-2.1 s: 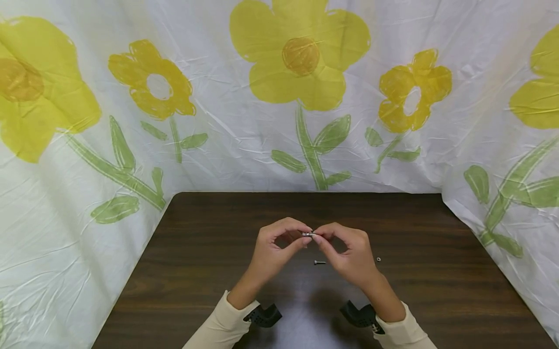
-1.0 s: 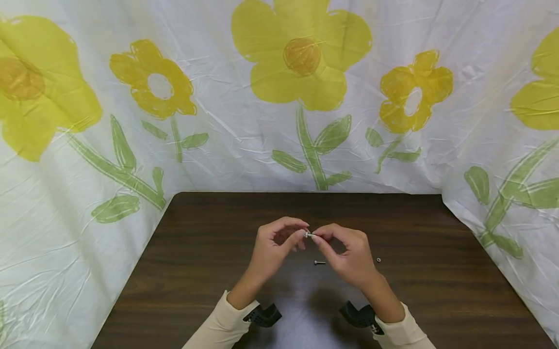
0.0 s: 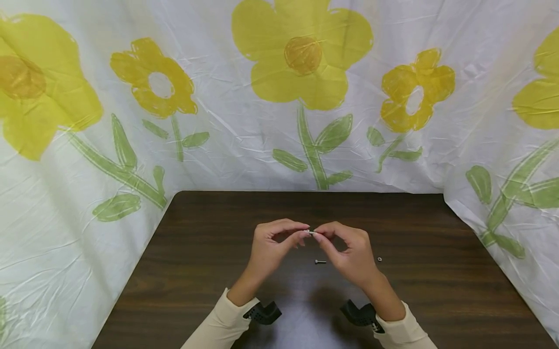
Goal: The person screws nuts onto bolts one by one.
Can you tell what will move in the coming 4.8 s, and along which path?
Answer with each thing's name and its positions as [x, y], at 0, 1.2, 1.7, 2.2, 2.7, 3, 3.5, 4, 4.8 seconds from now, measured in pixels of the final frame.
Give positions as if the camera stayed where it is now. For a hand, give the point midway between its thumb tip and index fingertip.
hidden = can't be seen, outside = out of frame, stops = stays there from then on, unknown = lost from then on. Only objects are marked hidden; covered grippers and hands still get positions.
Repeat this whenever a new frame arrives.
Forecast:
silver bolt: [311, 233] [297, 243] [289, 255] [282, 266] [281, 269] stops
silver nut: [309, 233] [294, 243] [286, 255] [281, 266] [280, 269] stops
left hand: [302, 232] [289, 244] [282, 256] [278, 265] [277, 269] [277, 270] [278, 270] [277, 271] [279, 265]
right hand: [311, 237] [297, 247] [290, 259] [283, 268] [282, 270] [281, 271] [282, 273] [281, 273] [302, 260]

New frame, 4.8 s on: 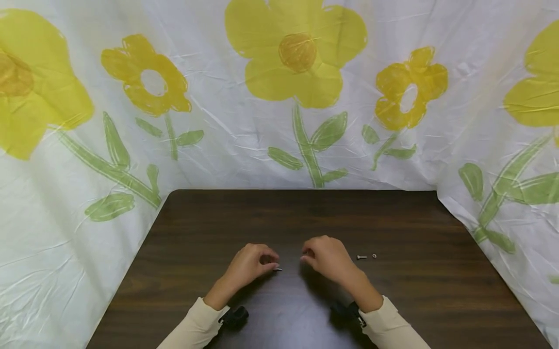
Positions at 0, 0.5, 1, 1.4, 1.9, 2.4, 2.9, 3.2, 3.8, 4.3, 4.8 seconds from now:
silver nut: [338, 259] [338, 259] [338, 259] hidden hidden hidden hidden hidden hidden [335, 251] [330, 242]
left hand: [275, 263] [287, 257] [295, 256] [300, 256] [303, 256] [304, 257] [306, 260] [308, 261] [311, 261] [309, 261] [306, 253]
right hand: [298, 258] [314, 257] [324, 258] [329, 260] [334, 261] [336, 262] [339, 259] [337, 259] [331, 253] [331, 250] [325, 245]

